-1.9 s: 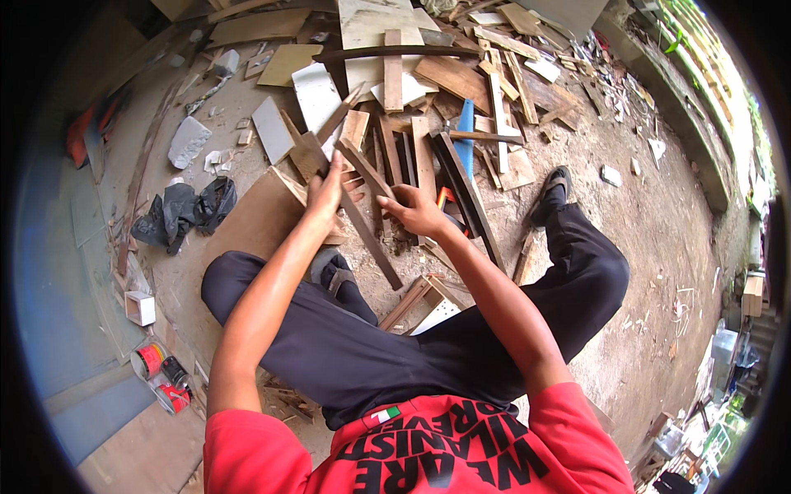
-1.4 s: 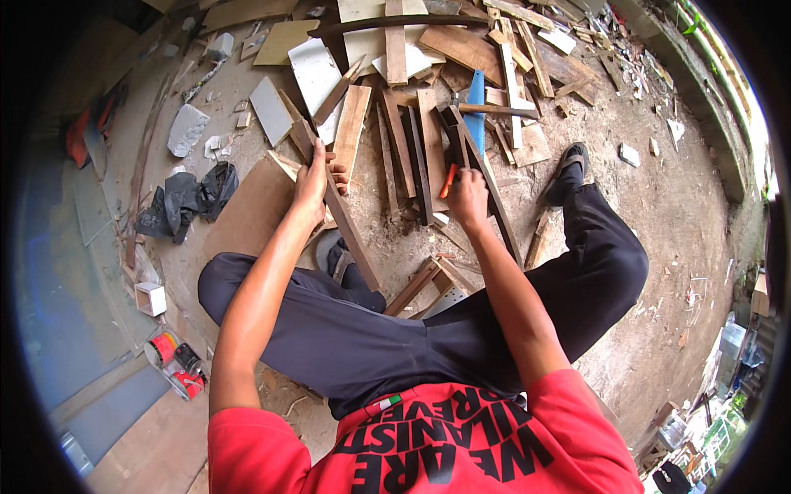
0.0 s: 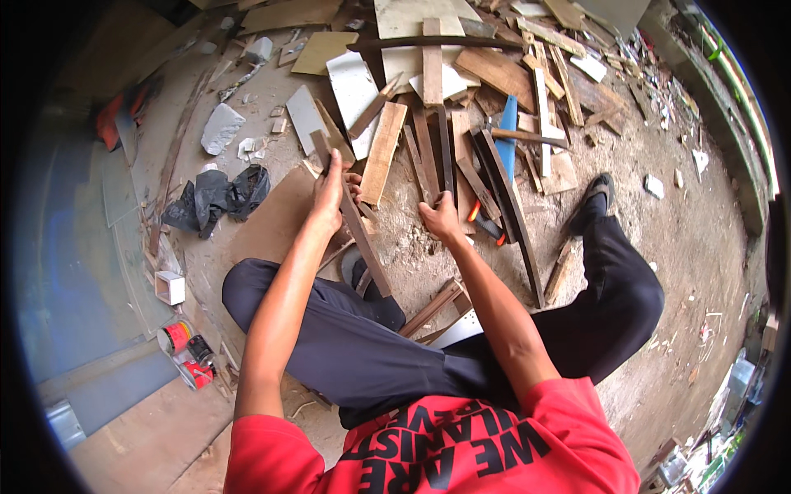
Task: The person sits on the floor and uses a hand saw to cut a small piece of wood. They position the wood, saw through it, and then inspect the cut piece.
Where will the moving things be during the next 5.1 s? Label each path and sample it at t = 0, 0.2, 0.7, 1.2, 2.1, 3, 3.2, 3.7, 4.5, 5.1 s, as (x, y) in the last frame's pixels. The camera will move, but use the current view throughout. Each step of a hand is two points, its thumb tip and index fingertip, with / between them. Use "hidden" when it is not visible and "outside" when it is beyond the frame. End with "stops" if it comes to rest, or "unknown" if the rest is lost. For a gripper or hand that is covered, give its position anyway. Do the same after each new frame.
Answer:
dark wooden strip: (352, 219) (360, 201) (323, 170) (334, 190) (319, 191) (316, 183) (309, 198) (305, 190) (247, 249) (299, 235)
dark wooden strip: (417, 165) (367, 130) (215, 203) (296, 221) (275, 209) (290, 188) (285, 202) (272, 212) (233, 256) (290, 233)
left hand: (336, 150)/(349, 166) (326, 134)/(350, 144) (258, 124)/(309, 110) (263, 125)/(295, 123) (252, 134)/(289, 131) (277, 130)/(287, 137) (273, 153)/(282, 158) (260, 149)/(269, 155) (207, 244)/(216, 240) (281, 263)/(258, 245)
right hand: (419, 205)/(438, 200) (418, 172)/(428, 163) (383, 209)/(390, 187) (392, 212)/(395, 206) (385, 216)/(384, 206) (377, 237)/(389, 200) (365, 246)/(377, 212) (367, 266)/(384, 221) (297, 268)/(308, 224) (343, 219)/(337, 189)

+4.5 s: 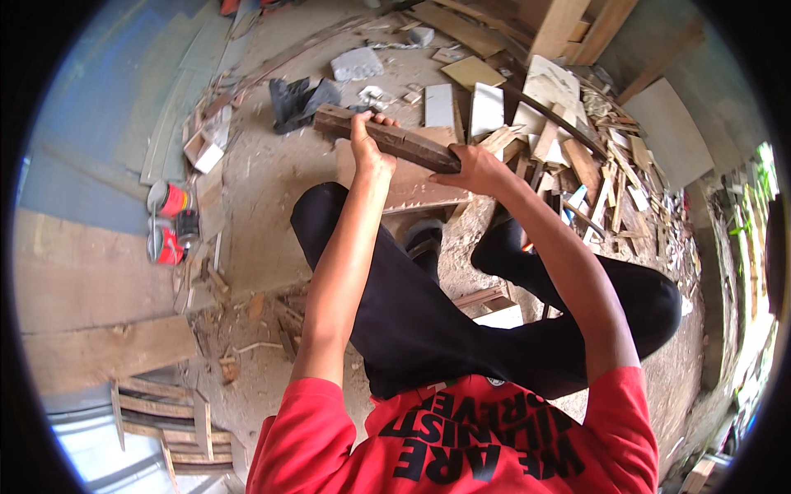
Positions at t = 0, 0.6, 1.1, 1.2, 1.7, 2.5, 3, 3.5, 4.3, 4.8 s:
dark wooden strip: (389, 143) (404, 175) (408, 179) (417, 179) stops
dark wooden strip: (395, 133) (404, 167) (408, 171) (418, 172) stops
hand saw with orange handle: (572, 207) (572, 207) (572, 207) (572, 207) (572, 207) (572, 207) (572, 207) (572, 207) (563, 218) (624, 210)
left hand: (365, 111)/(370, 117) (377, 184)/(371, 156) (366, 186)/(371, 162) (367, 187)/(373, 155) (444, 186)/(452, 157) (442, 154)/(441, 147) unknown
right hand: (434, 182)/(454, 162) (450, 185)/(457, 163) (449, 189)/(455, 149) (460, 180)/(473, 139) (532, 224)/(533, 228) (546, 211)/(556, 211) (549, 203)/(557, 202) (512, 212)/(520, 211) (555, 231)/(553, 239) (617, 221)/(617, 222)

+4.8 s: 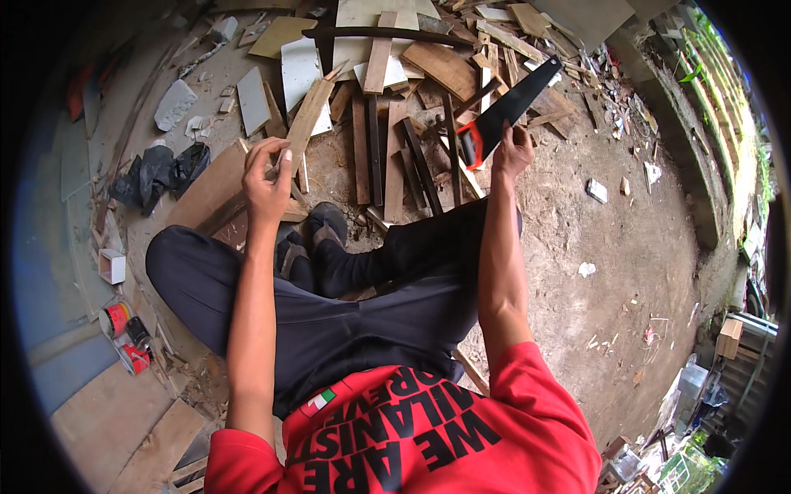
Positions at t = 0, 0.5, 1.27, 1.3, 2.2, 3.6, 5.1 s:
hand saw with orange handle: (509, 109) (239, 185) (258, 243) (256, 245) (264, 207) stops
left hand: (286, 153)/(285, 144) (264, 176)/(277, 179) (227, 256)/(243, 254) (226, 258)/(241, 254) (190, 242)/(180, 241) (206, 247)/(197, 244) (211, 246)/(203, 245)
right hand: (507, 123)/(509, 125) (303, 204)/(295, 196) (360, 180)/(367, 188) (354, 178)/(363, 184) (347, 154)/(368, 164) (347, 152)/(367, 163) (352, 146)/(374, 156)

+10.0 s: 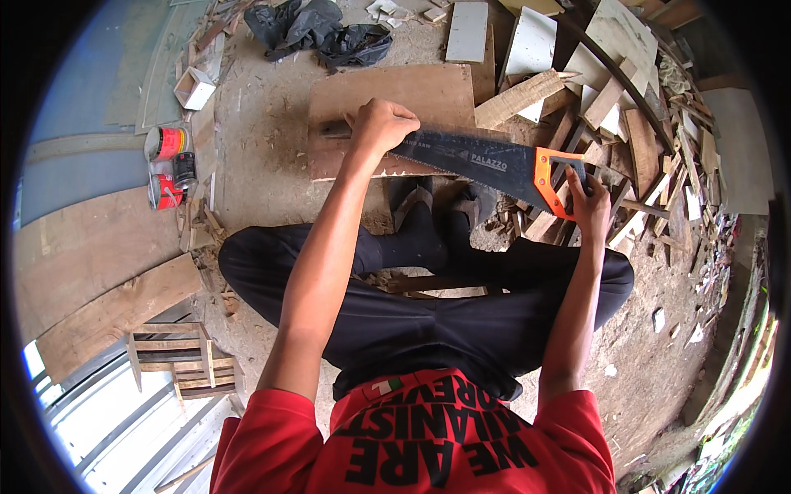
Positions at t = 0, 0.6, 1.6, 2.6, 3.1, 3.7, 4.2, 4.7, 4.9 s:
dark wooden strip: hidden (410, 133) (414, 131) (418, 106) (403, 111) (404, 121) (368, 77) hidden hidden
dark wooden strip: (425, 127) (425, 127) (400, 133) (389, 114) (377, 120) (407, 127) stops
hand saw with orange handle: (483, 161) (535, 102) (554, 95) (543, 101) (536, 115) (517, 137) (462, 185) (432, 194) (426, 194)
left hand: (415, 124)/(407, 120) (337, 119)/(326, 111) (396, 159)/(380, 140) (411, 149)/(403, 136) (411, 149)/(382, 136) (423, 138)/(404, 141) (373, 97)/(373, 98) (375, 103)/(366, 96) (365, 110)/(358, 104)
right hand: (569, 169)/(576, 183) (598, 171)/(585, 179) (596, 188)/(574, 191) (592, 185)/(579, 184) (591, 191)/(579, 201) (564, 227)/(550, 236) (540, 256)/(529, 263) (490, 270)/(484, 269) (489, 267)/(483, 262)

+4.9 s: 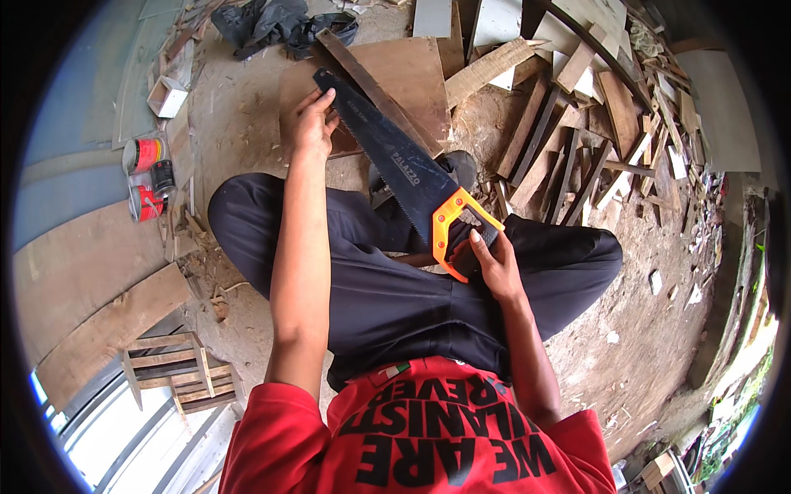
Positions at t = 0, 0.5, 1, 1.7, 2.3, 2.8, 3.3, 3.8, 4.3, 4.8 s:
hand saw with orange handle: (403, 165) (395, 153) (395, 145) (393, 158) (398, 156) (398, 155) (396, 155) stops
left hand: (335, 90)/(327, 86) (335, 80)/(326, 75) (333, 68)/(324, 59) (340, 81)/(331, 76) (349, 85)/(339, 79) (347, 84)/(338, 79) (342, 83)/(333, 76) stops
right hand: (475, 233)/(469, 230) (466, 229)/(454, 231) (474, 223)/(464, 221) (462, 239)/(453, 236) (469, 235)/(459, 235) (468, 234)/(460, 232) (463, 231)/(452, 228) stops

